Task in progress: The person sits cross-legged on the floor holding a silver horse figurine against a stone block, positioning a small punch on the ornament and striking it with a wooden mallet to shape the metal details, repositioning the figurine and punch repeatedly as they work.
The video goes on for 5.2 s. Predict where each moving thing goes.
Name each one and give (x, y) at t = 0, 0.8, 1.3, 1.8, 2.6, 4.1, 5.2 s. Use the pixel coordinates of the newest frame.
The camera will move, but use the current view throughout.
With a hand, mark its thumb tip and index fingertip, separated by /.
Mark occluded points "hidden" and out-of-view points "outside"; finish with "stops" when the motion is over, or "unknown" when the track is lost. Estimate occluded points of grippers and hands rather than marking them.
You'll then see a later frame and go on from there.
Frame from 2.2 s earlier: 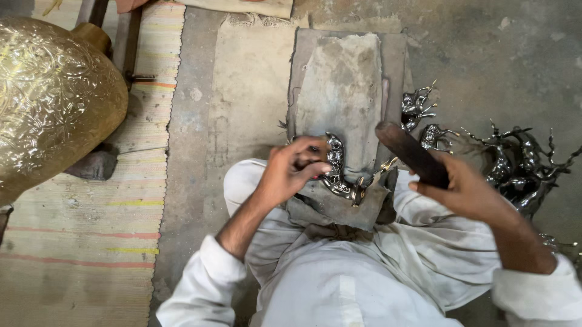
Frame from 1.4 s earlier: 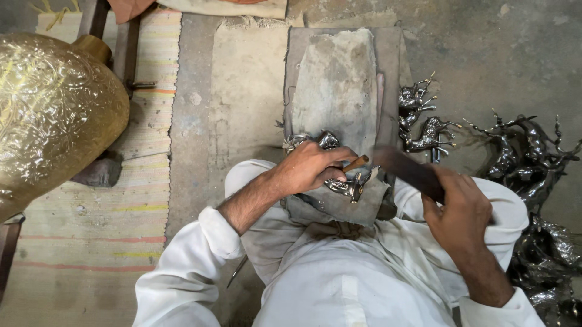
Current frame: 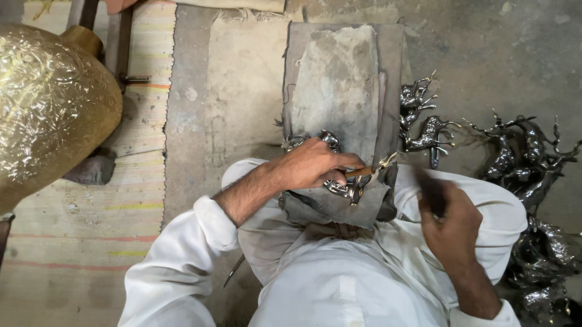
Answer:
dark wooden mallet stick: (433, 194) (446, 195) (428, 201) (418, 194) (422, 169) (438, 161) (426, 170)
small brown punch: (359, 173) (359, 176) (327, 132) (355, 157) (353, 158) (351, 161) (354, 164)
left hand: (344, 182)/(361, 165) (344, 185)/(364, 168) (333, 152)/(336, 128) (344, 171)/(356, 151) (343, 172)/(352, 151) (339, 173)/(352, 153) (342, 175)/(354, 156)
right hand: (418, 196)/(432, 184) (425, 201)/(441, 193) (419, 200)/(407, 196) (401, 206)/(404, 195) (421, 181)/(428, 158) (414, 172)/(427, 164) (416, 176)/(430, 167)

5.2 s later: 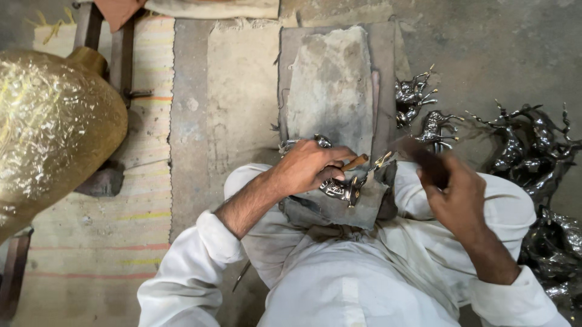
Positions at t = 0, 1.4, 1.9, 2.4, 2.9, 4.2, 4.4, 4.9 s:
dark wooden mallet stick: (430, 166) (425, 185) (440, 180) (421, 186) (429, 186) (380, 121) (399, 96) (395, 89)
small brown punch: (355, 163) (351, 168) (352, 168) (352, 169) (351, 169) (308, 171) stops
left hand: (343, 176)/(354, 156) (340, 180)/(353, 161) (341, 181)/(354, 161) (337, 180)/(355, 162) (339, 181)/(356, 161) (325, 170)/(310, 168) stops
right hand: (420, 173)/(434, 163) (423, 195)/(433, 172) (422, 191)/(439, 182) (421, 198)/(427, 176) (429, 197)/(433, 177) (377, 138)/(359, 115) (376, 115)/(357, 103) (377, 115)/(356, 103)

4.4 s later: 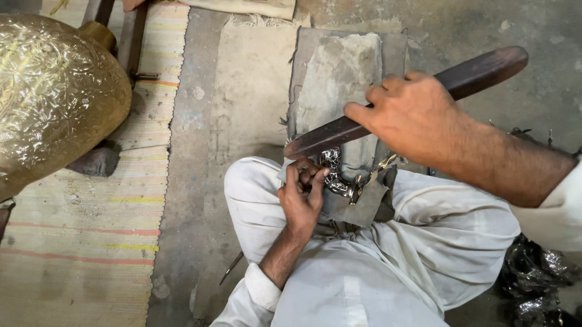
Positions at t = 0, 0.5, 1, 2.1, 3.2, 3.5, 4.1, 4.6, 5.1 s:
dark wooden mallet stick: (405, 104) (402, 96) (393, 103) (406, 110) (408, 108) (424, 104) (427, 112) (404, 162) (407, 183)
small brown punch: (308, 169) (309, 167) (312, 168) (313, 176) (314, 173) (315, 173) (314, 172) (300, 165) (335, 146)
left hand: (324, 169)/(310, 167) (324, 171)/(310, 165) (327, 172)/(312, 161) (331, 174)/(317, 172) (332, 174)/(317, 172) (332, 173)/(318, 171) (328, 175)/(315, 167) (314, 165)/(304, 147) (334, 160)/(335, 135)
right hand: (381, 120)/(365, 106) (382, 119)/(364, 106) (390, 116)/(368, 96) (401, 127)/(371, 112) (398, 125)/(375, 105) (405, 121)/(389, 109) (400, 128)/(383, 113) (401, 182)/(410, 163) (394, 203)/(396, 189)

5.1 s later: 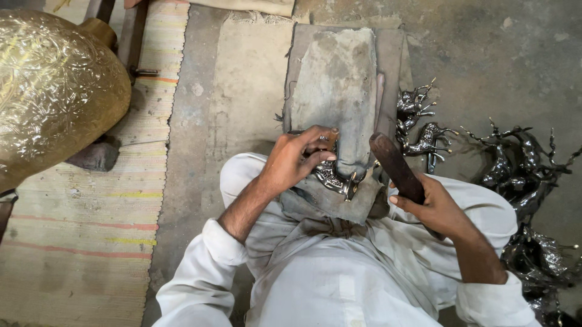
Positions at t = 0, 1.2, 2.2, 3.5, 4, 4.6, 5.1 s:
dark wooden mallet stick: (406, 182) (413, 180) (435, 180) (435, 188) (446, 193) (426, 178) (440, 156)
small brown punch: (331, 143) (348, 144) (355, 154) (357, 158) (359, 161) (350, 142) (351, 143)
left hand: (330, 157)/(332, 132) (343, 157)/(356, 133) (348, 161)/(357, 147) (338, 160)/(365, 151) (342, 159)/(368, 156) (342, 155)/(354, 133) (339, 153)/(354, 135)
right hand: (391, 201)/(394, 187) (395, 192)/(399, 178) (435, 190)/(439, 167) (434, 193)/(440, 178) (437, 198)/(455, 181) (416, 188)/(432, 172) (425, 165)/(443, 150)

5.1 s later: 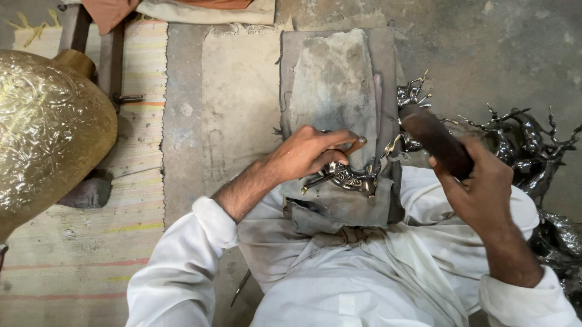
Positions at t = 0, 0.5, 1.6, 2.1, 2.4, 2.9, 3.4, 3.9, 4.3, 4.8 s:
dark wooden mallet stick: (446, 150) (467, 162) (455, 148) (464, 152) (445, 160) (457, 164) (437, 157) (428, 160) (441, 160) (436, 170)
small brown punch: (354, 147) (349, 142) (362, 152) (362, 154) (362, 154) (357, 144) (365, 148) (364, 149) (366, 150) (363, 146)
left hand: (342, 159)/(356, 138) (346, 155)/(354, 130) (352, 163)/(361, 145) (350, 165)/(361, 146) (350, 165)/(362, 146) (350, 159)/(357, 135) (353, 163)/(367, 141) stops
right hand: (431, 160)/(447, 143) (454, 172)/(447, 142) (441, 154)/(453, 135) (446, 157)/(458, 142) (449, 167)/(453, 147) (447, 175)/(448, 146) (416, 163)/(429, 160) (424, 169)/(432, 150) (426, 165)/(437, 148) (432, 181)/(439, 159)

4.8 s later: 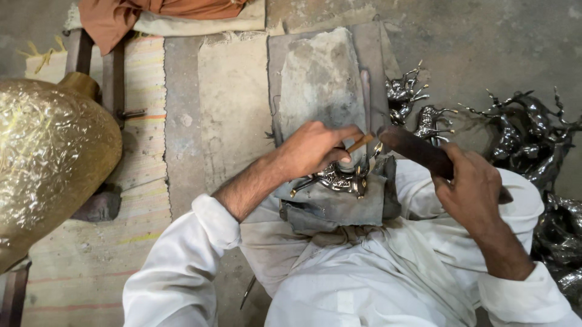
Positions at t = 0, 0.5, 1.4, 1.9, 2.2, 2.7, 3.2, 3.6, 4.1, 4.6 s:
dark wooden mallet stick: (438, 162) (424, 168) (415, 182) (445, 185) (420, 186) (437, 187) (437, 173) (418, 181) (461, 157) (440, 159)
small brown punch: (359, 144) (353, 139) (360, 157) (361, 157) (361, 159) (362, 160) (359, 155) (335, 147) (349, 157) (349, 157)
left hand: (351, 158)/(362, 137) (347, 156)/(353, 131) (343, 164)/(356, 150) (347, 166)/(359, 151) (341, 164)/(361, 151) (339, 164)/(367, 150) (346, 165)/(360, 146) (331, 161)/(336, 140) (328, 168)/(346, 151) (334, 164)/(351, 149)
right hand: (436, 174)/(441, 150) (418, 191)/(421, 173) (411, 192)/(423, 168) (421, 190)/(438, 183) (418, 199)/(429, 180) (422, 195)/(441, 182) (427, 180)/(445, 165) (407, 196)/(418, 177) (433, 164)/(455, 147) (439, 167)/(433, 146)

